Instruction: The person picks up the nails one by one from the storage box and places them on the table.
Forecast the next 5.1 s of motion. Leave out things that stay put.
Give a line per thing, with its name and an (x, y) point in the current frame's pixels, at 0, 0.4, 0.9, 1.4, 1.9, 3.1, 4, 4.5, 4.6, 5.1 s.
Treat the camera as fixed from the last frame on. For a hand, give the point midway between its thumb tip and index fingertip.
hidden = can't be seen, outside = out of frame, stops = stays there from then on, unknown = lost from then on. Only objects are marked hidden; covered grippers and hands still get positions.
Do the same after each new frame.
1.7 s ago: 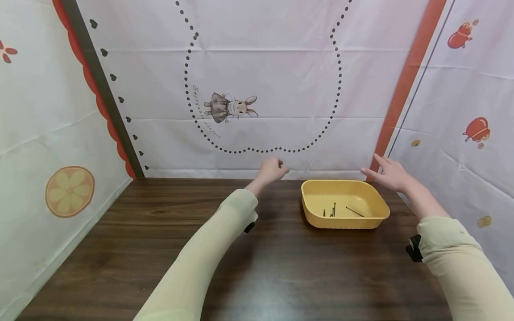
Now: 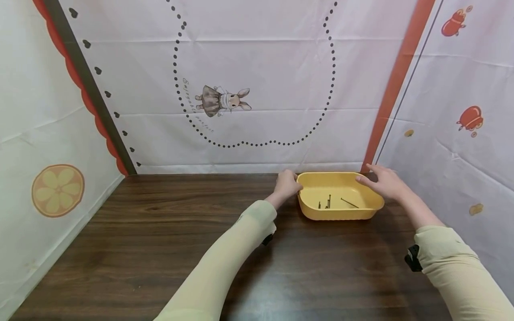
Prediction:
yellow plastic storage box: (340, 195) (340, 196) (335, 200) (324, 200) (301, 195) (286, 195) (276, 195) (273, 196) stops
left hand: (297, 188) (298, 187) (292, 187) (280, 187) (260, 184) (245, 184) (236, 185) (233, 186) stops
right hand: (360, 171) (359, 171) (355, 172) (351, 170) (339, 170) (322, 167) (308, 163) (298, 164) (295, 165) (275, 177)

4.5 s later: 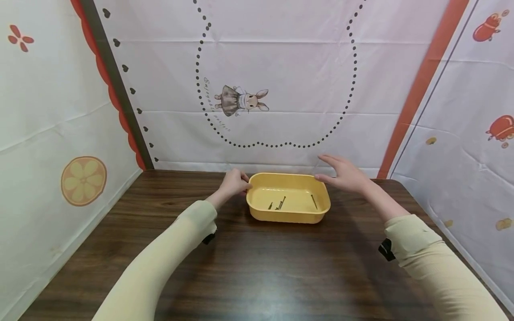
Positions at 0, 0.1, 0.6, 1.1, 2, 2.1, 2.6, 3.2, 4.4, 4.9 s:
right hand: (315, 166) (311, 168) (291, 178) (288, 185) (303, 195) (303, 195) (306, 197) (304, 196) (301, 199) (298, 200)

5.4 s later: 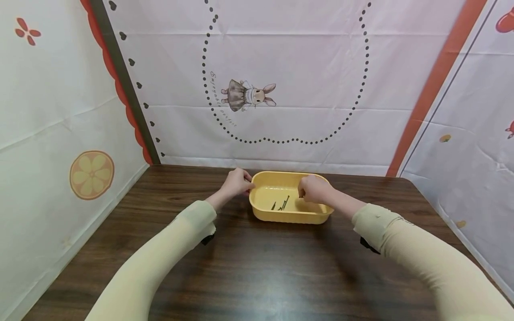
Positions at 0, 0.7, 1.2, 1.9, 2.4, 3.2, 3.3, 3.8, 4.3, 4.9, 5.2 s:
long dark metal nail: hidden (315, 186) (328, 179) (350, 173) (362, 173) (369, 187) (368, 188) (363, 198) (363, 202) stops
right hand: (304, 198) (313, 186) (326, 179) (346, 173) (358, 173) (362, 183) (362, 186) (359, 195) (359, 200) stops

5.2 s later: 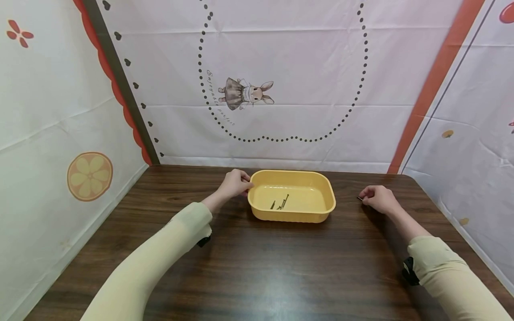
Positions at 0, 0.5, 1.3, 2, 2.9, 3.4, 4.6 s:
right hand: (360, 200) (360, 200) (360, 199) (364, 170) (363, 135) (345, 130) (295, 148)

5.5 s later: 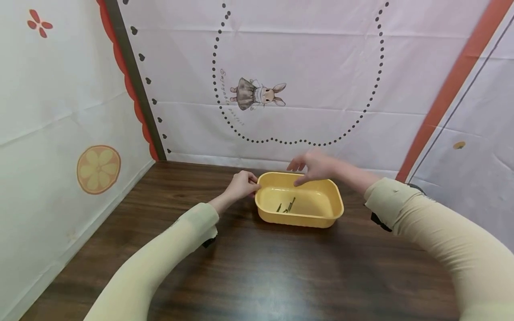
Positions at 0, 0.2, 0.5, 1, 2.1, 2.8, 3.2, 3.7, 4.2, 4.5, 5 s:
dark metal nail: (292, 204) (292, 204) (292, 204) (292, 204) (289, 206) (290, 206) (290, 207) (289, 209) (294, 198) (300, 189) (312, 172)
right hand: (289, 179) (286, 186) (284, 196) (284, 205) (290, 206) (286, 207) (286, 208) (288, 208) (294, 199) (297, 191) (311, 175)

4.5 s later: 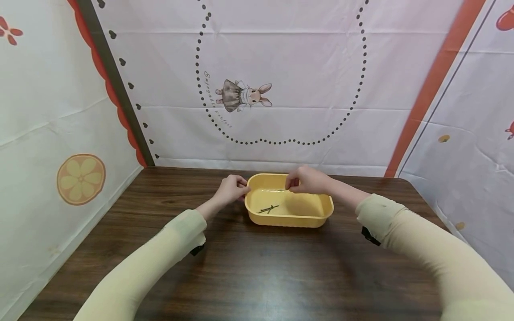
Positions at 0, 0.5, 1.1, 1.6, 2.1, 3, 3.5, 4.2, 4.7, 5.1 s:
dark metal nail: (287, 190) (298, 173) (324, 163) (348, 164) (366, 171) (368, 195) (369, 199) stops
right hand: (286, 191) (299, 175) (323, 165) (349, 165) (366, 173) (369, 198) (370, 202) stops

